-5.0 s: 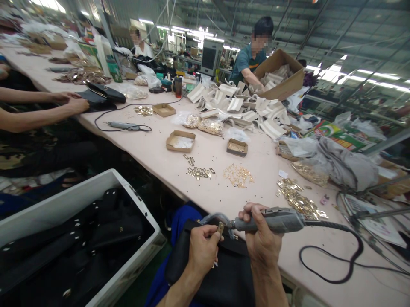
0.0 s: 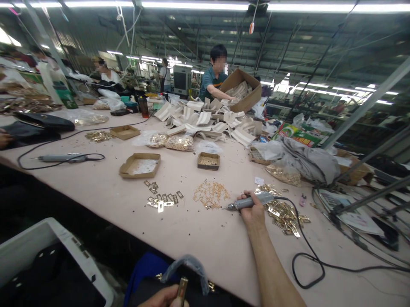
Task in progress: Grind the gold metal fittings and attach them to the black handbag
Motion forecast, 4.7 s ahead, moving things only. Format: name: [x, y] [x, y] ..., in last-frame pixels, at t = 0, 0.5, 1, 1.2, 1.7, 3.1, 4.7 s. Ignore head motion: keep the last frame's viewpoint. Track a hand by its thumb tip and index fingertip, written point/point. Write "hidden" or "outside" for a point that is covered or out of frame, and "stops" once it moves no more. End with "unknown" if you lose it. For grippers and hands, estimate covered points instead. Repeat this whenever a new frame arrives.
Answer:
grey corded electric screwdriver: [251, 201] [251, 201] [262, 211] [267, 236] outside outside [302, 257]
right hand: [250, 192]/[251, 194] [250, 192]/[251, 194] [262, 199]/[263, 200] [263, 224]/[264, 222] [217, 294]/[222, 282] outside [299, 240]/[301, 246]

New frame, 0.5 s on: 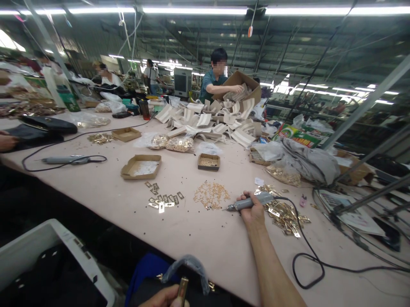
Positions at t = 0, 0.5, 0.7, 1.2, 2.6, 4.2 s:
grey corded electric screwdriver: [251, 201] [261, 211] [266, 235] outside outside [302, 257]
right hand: [250, 192]/[251, 194] [262, 199]/[263, 200] [262, 223]/[262, 221] [216, 290]/[221, 279] outside [299, 240]/[300, 246]

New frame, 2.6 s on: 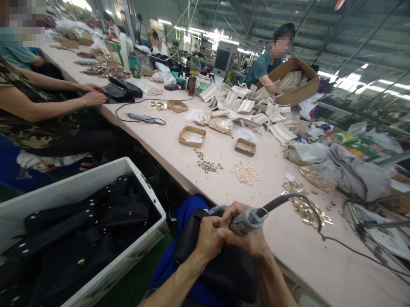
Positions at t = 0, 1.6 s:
grey corded electric screwdriver: [243, 223] [317, 235]
black handbag: [218, 260] outside
left hand: [231, 224]/[230, 234] outside
right hand: [220, 235]/[226, 222] [319, 224]/[319, 229]

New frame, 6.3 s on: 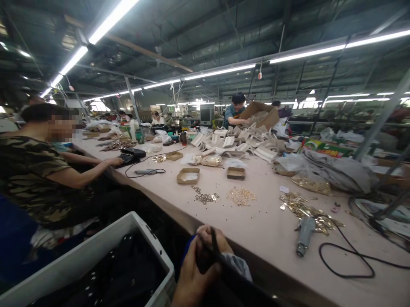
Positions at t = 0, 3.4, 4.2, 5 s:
black handbag: [231, 277] [236, 272] outside outside
gold metal clasp fitting: hidden [250, 215] [233, 272] [237, 282]
left hand: [220, 270]/[208, 240] [234, 253]/[237, 259] [236, 277]/[243, 271] [245, 289]/[243, 288]
right hand: [205, 232]/[202, 234] [251, 213]/[250, 210] [231, 264]/[232, 261] [240, 280]/[238, 279]

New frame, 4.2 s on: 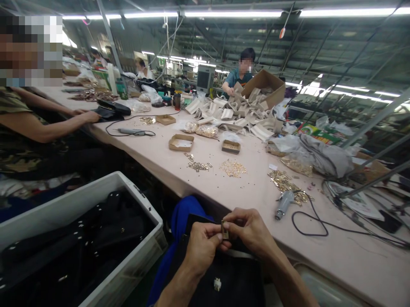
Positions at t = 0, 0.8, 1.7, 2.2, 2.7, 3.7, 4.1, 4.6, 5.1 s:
black handbag: [218, 275] [219, 279] [216, 292] [217, 283] [217, 270] [220, 261] [219, 263] [219, 265] [217, 258]
gold metal clasp fitting: [225, 231] [225, 238] [227, 258] [225, 256] [223, 247] [224, 216] [224, 215] [224, 218] hidden
left hand: [228, 235]/[234, 230] [233, 243]/[231, 242] [230, 243]/[226, 255] [231, 241]/[226, 252] [223, 236]/[223, 242] [225, 217]/[229, 225] [222, 219]/[228, 226] [223, 227]/[225, 222] [221, 218]/[224, 224]
right hand: [224, 224]/[224, 222] [229, 237]/[226, 235] [227, 247]/[233, 248] [231, 266]/[222, 255] [233, 255]/[221, 250] [226, 214]/[224, 219] [226, 207]/[224, 219] [223, 209]/[225, 218] [221, 208]/[224, 218]

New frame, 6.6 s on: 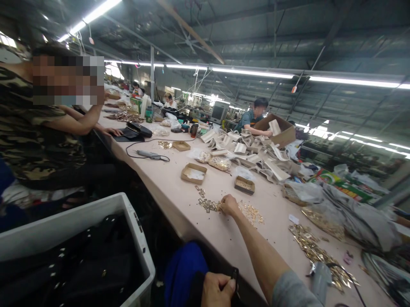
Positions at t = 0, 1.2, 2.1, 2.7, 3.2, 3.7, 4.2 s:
gold slotted backing plate: [220, 206] [243, 286] [248, 293] [251, 301] [252, 303] [253, 304] [250, 300]
right hand: [219, 202]/[222, 205] [243, 274]/[242, 279] [252, 289]/[245, 283] [253, 293]/[247, 286] [254, 295]/[249, 287] outside/[251, 305] [258, 302]/[251, 303]

